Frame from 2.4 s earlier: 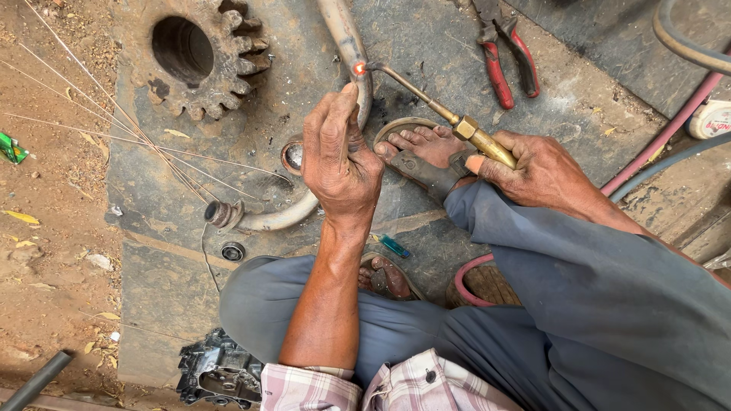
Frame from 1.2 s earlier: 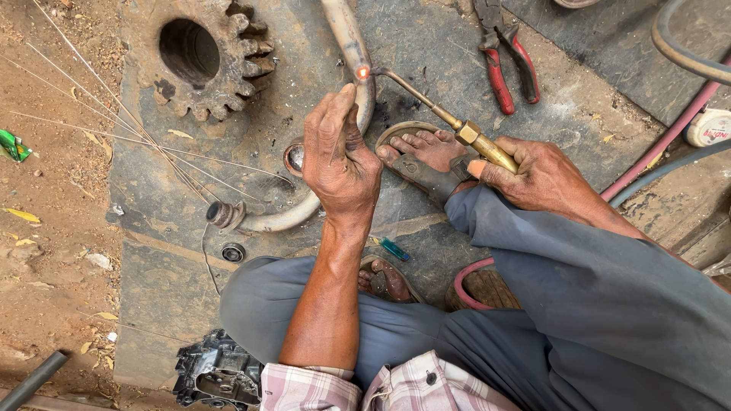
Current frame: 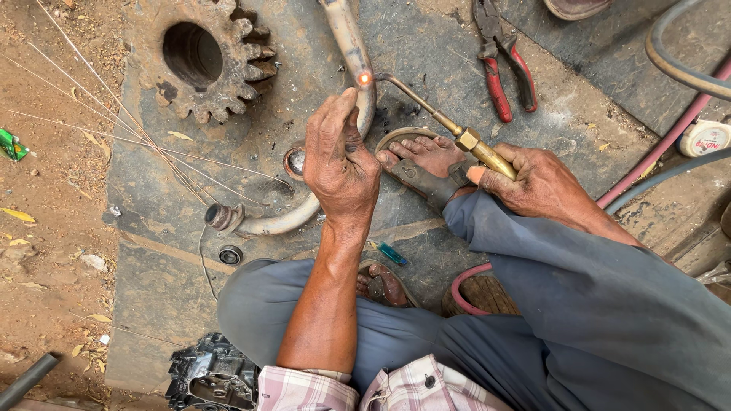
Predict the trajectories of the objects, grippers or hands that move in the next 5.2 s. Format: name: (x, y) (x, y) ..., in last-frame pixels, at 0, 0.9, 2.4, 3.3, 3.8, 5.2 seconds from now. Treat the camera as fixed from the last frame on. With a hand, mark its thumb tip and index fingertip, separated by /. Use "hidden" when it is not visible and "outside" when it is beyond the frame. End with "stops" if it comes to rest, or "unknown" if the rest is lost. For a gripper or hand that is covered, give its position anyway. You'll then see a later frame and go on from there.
left hand: (353, 117)/(350, 95) (356, 120)/(351, 98) (349, 116)/(348, 94) (346, 116)/(344, 89) (343, 116)/(340, 87) (338, 120)/(338, 88)

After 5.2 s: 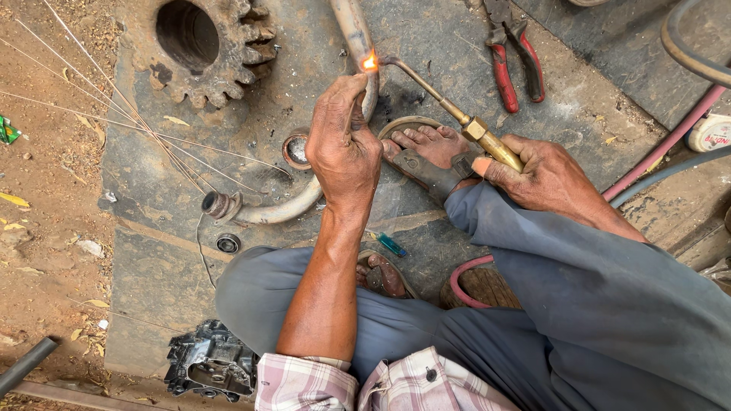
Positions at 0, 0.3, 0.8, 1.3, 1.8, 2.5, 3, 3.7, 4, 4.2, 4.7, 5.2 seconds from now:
brass gas welding torch: (472, 128) (470, 129) (470, 125) (473, 125) (472, 125) (470, 123) (468, 121) (483, 116) (473, 122) (473, 125) stops
short thin filler wire: (364, 73) (359, 72) (353, 71) (353, 70) (354, 70) (348, 71) (344, 71) (345, 79) (344, 76) (346, 81) (350, 81) (356, 88)
left hand: (356, 110)/(360, 78) (355, 107)/(357, 77) (349, 100)/(350, 78) (349, 95)/(346, 75) (348, 100)/(347, 76) (342, 84)/(352, 84) (342, 84)/(350, 83) (342, 95)/(349, 86) (342, 101)/(340, 94) (346, 104)/(346, 99) (352, 106)/(352, 99) (356, 110)/(358, 106)
right hand: (478, 170)/(490, 172) (476, 170)/(489, 172) (474, 167)/(490, 167) (477, 166)/(490, 170) (477, 167)/(491, 172) (473, 165)/(492, 172) (470, 164)/(485, 170) (481, 161)/(489, 154) (474, 165)/(482, 158) (474, 166)/(480, 156) (474, 167)/(481, 161) (477, 171)/(483, 164)

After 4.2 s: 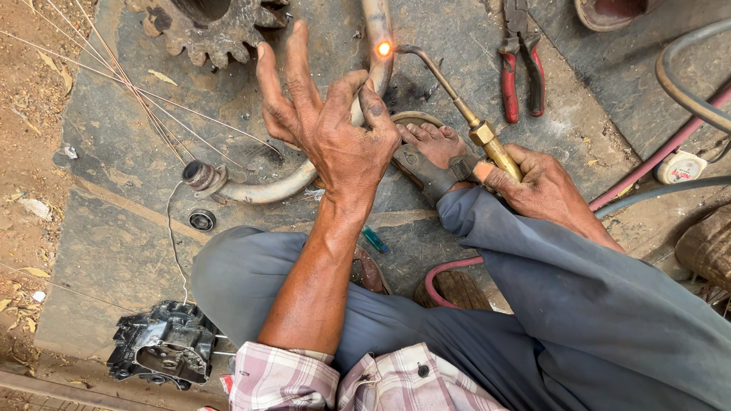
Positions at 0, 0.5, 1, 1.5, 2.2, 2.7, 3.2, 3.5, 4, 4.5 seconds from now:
brass gas welding torch: (481, 132) (480, 133) (482, 137) (482, 139) (480, 138) (477, 135) (478, 136) (498, 130) (482, 137) (482, 137)
short thin filler wire: (372, 69) (375, 70) (379, 78) (381, 81) (382, 79) (377, 75) (380, 75) (380, 76) (366, 99) (367, 97)
left hand: (368, 92)/(369, 87) (372, 95)/(374, 88) (375, 100)/(378, 96) (379, 98)/(381, 97) (382, 95)/(383, 95) (379, 94)/(377, 89) (380, 97)/(378, 88) (382, 98)/(376, 84) (362, 127)/(351, 116) (357, 126)/(348, 114)
right hand: (479, 172)/(481, 164) (477, 173)/(481, 168) (479, 177)/(483, 172) (479, 177)/(484, 173) (479, 178)/(480, 170) (477, 175)/(481, 172) (477, 175)/(479, 169) (487, 181)/(492, 166) (476, 184)/(496, 194) (476, 185)/(499, 193)

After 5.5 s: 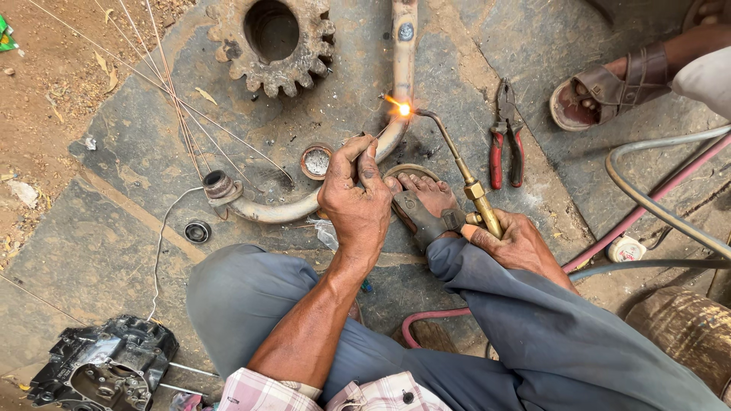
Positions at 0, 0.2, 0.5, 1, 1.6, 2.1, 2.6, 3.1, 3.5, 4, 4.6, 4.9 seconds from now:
right hand: (465, 231)/(481, 242) (464, 232)/(480, 243) (464, 233)/(473, 235) stops

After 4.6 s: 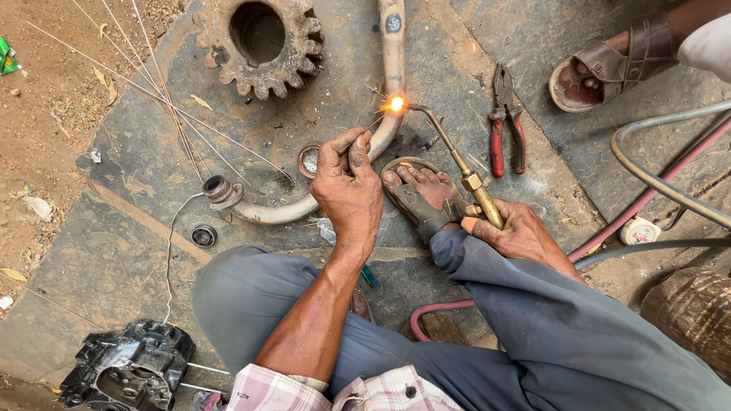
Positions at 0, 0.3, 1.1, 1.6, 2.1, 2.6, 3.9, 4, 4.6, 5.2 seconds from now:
brass gas welding torch: (471, 179) (473, 178) (470, 179) (468, 180) (470, 180) (471, 180) (511, 175) (512, 176) (512, 174) (477, 180)
short thin filler wire: (376, 122) (378, 120) (377, 123) (350, 136) (366, 125) (364, 124) (357, 121) (358, 121) (352, 125) (357, 122)
left hand: (360, 140)/(356, 131) (364, 141)/(360, 131) (365, 141)/(361, 132) (352, 140)/(339, 129) (352, 138)/(347, 129) (349, 136)/(342, 129) (342, 133)/(332, 124) (342, 134)/(332, 123) (330, 129)/(317, 115) (329, 131)/(323, 123)
right hand: (465, 224)/(469, 220) (466, 224)/(471, 222) (464, 225)/(472, 218) (463, 225)/(469, 218) (464, 226)/(472, 219) (466, 225)/(473, 223) (496, 209)/(496, 207) (499, 208)/(496, 206) (499, 206)/(497, 208) (472, 228)/(478, 215)

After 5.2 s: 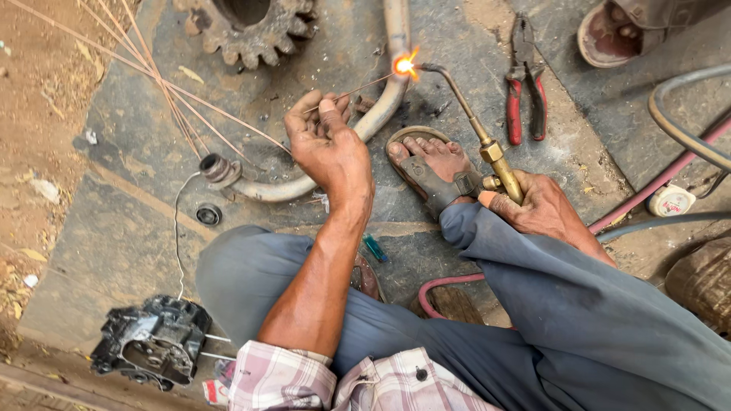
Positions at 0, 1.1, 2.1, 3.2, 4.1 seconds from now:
short thin filler wire: (356, 90) (362, 93) (367, 98) stops
left hand: (327, 101)/(320, 93) (339, 104)/(331, 96) (348, 108)/(340, 99) (353, 109)/(345, 100) (352, 111)/(346, 102)
right hand: (483, 201)/(491, 187) (481, 199)/(495, 197) (478, 201)/(496, 205) (479, 202)/(490, 197) (478, 205)/(490, 200)

